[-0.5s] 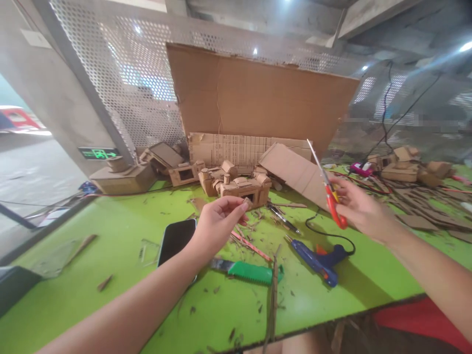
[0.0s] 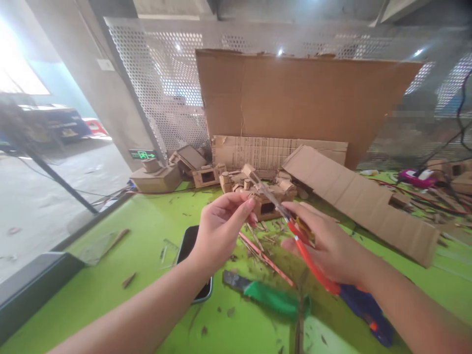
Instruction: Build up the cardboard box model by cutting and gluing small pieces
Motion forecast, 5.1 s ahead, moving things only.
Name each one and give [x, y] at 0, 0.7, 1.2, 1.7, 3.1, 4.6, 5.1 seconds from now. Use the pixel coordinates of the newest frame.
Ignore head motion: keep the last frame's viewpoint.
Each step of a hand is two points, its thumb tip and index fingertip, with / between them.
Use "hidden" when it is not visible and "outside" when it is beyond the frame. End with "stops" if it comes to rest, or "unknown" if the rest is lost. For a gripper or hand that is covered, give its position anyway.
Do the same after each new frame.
scissors with red and yellow handles: [294, 228] [295, 237] [296, 238] [295, 237] [302, 234] [302, 225] [302, 229]
tiny cardboard piece: [253, 198] [256, 201] [257, 202] [258, 202] [261, 203] [267, 210] [264, 211]
left hand: [258, 203]/[254, 203] [261, 206]/[259, 211] [262, 205]/[259, 209] [263, 206]/[260, 211] [265, 207]/[259, 206] [270, 212]/[266, 206] [268, 211]/[260, 201]
right hand: [286, 242]/[279, 206] [292, 251]/[279, 220] [293, 251]/[280, 221] [291, 248]/[279, 221] [292, 245]/[285, 222] [292, 237]/[292, 222] [291, 240]/[288, 225]

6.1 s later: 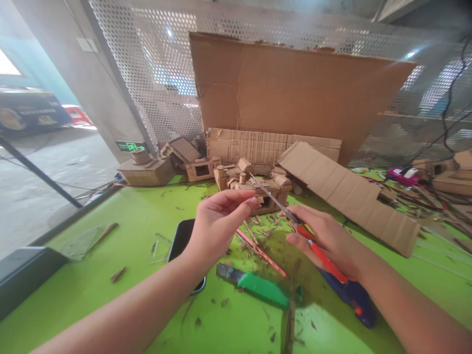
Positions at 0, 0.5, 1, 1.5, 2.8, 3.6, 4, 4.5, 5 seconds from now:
scissors with red and yellow handles: [297, 225] [296, 230] [296, 231] [299, 212] [309, 210] [310, 209] [300, 222] [304, 210] [298, 224]
short cardboard strip: hidden hidden hidden hidden [285, 220] [280, 220] [278, 221] [258, 190] [261, 200]
left hand: [260, 201]/[255, 196] [262, 204]/[255, 200] [262, 204]/[254, 201] [266, 208]/[260, 201] [288, 235]/[281, 222] [267, 210]/[264, 205] [276, 228]/[283, 226] [257, 201]/[253, 196] [264, 208]/[261, 204]
right hand: [287, 237]/[279, 216] [285, 240]/[278, 225] [283, 236]/[285, 233] [289, 218]/[292, 212] [292, 226]/[294, 212] [292, 222]/[293, 210] [286, 235]/[283, 217] [290, 228]/[288, 208] [285, 237]/[282, 221]

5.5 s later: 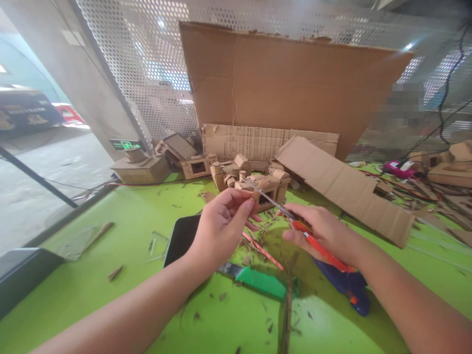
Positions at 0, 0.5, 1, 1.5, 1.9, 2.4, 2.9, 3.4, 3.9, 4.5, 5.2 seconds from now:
short cardboard strip: [255, 197] [255, 199] [254, 199] [254, 199] [235, 183] [255, 202] [250, 197] [248, 190] [253, 196] [259, 200] [258, 200]
left hand: [258, 202]/[254, 202] [257, 202]/[255, 201] [257, 202]/[254, 201] [257, 203]/[255, 202] [239, 185]/[236, 179] [253, 204]/[260, 201] [248, 198]/[252, 194] [249, 190]/[243, 184] [258, 198]/[250, 196] [261, 200]/[254, 194] [263, 203]/[259, 197]
right hand: [281, 238]/[281, 223] [284, 236]/[278, 219] [282, 236]/[279, 221] [284, 235]/[283, 224] [284, 229]/[287, 223] [286, 229]/[283, 219] [287, 223]/[290, 223] [282, 229]/[285, 223] [278, 232]/[278, 223] [280, 227]/[291, 230] [277, 235]/[280, 224]

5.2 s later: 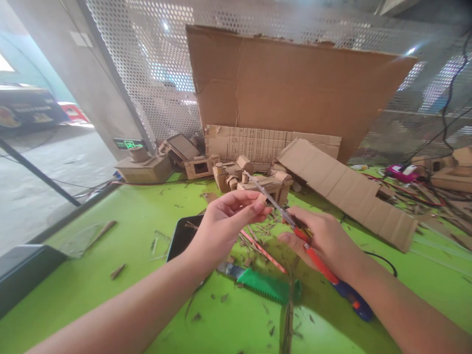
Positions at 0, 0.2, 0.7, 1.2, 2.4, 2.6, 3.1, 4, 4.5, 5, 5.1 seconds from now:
short cardboard strip: [261, 202] [272, 216] [264, 203] [263, 206] [264, 206] [263, 206] [263, 202] [269, 221] [266, 205] [261, 199] [261, 201]
left hand: [267, 204]/[263, 199] [276, 213]/[270, 212] [264, 203]/[262, 204] [269, 207]/[266, 209] [267, 207]/[266, 210] [267, 206]/[265, 209] [268, 205]/[269, 207] [278, 217]/[268, 214] [268, 206]/[263, 206] [264, 202]/[260, 203] [265, 203]/[261, 204]
right hand: [279, 237]/[283, 226] [277, 243]/[280, 229] [279, 239]/[280, 226] [278, 245]/[277, 225] [280, 236]/[284, 231] [279, 239]/[282, 231] [278, 231]/[291, 234] [281, 231]/[281, 221] stops

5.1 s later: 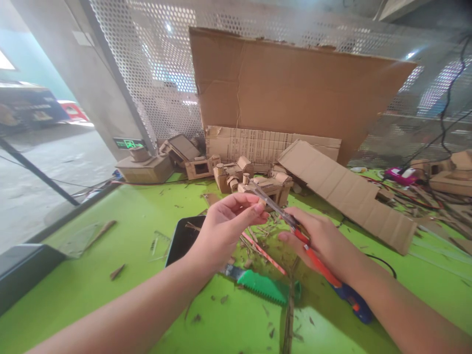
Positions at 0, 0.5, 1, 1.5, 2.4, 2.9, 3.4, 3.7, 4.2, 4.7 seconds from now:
scissors with red and yellow handles: [296, 229] [297, 229] [297, 228] [296, 226] [295, 231] [301, 217] [297, 227] [296, 229] [305, 215] [320, 203]
right hand: [280, 237]/[280, 223] [282, 237]/[281, 222] [284, 240]/[282, 221] [282, 240]/[280, 215] [281, 235]/[283, 227] [286, 224]/[296, 225] [282, 235]/[289, 233] [282, 238]/[288, 233] [291, 216]/[299, 215] [312, 205]/[318, 200]

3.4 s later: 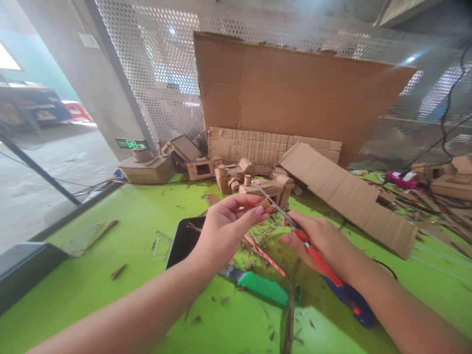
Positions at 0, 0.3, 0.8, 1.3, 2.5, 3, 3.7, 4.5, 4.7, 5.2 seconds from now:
scissors with red and yellow handles: [298, 229] [297, 231] [306, 217] [321, 205] [342, 225] stops
short cardboard strip: [265, 205] [264, 204] [259, 205] [260, 205] [255, 201] [268, 216] [272, 214] [273, 211] [273, 211] [269, 214]
left hand: [270, 207]/[261, 203] [269, 206]/[261, 205] [267, 207]/[262, 203] [264, 204]/[260, 206] [257, 203]/[255, 205] [269, 219]/[277, 215] [274, 215]/[275, 214] [276, 216]/[275, 212] [275, 214]/[276, 219] [277, 216]/[274, 222]
right hand: [283, 237]/[290, 235] [283, 240]/[289, 235] [292, 218]/[300, 217] [313, 207]/[319, 203] [254, 259]/[254, 263] [275, 221]/[275, 223] [276, 222]/[276, 223] [274, 217]/[273, 220] [273, 217]/[271, 223] [277, 224]/[267, 212]

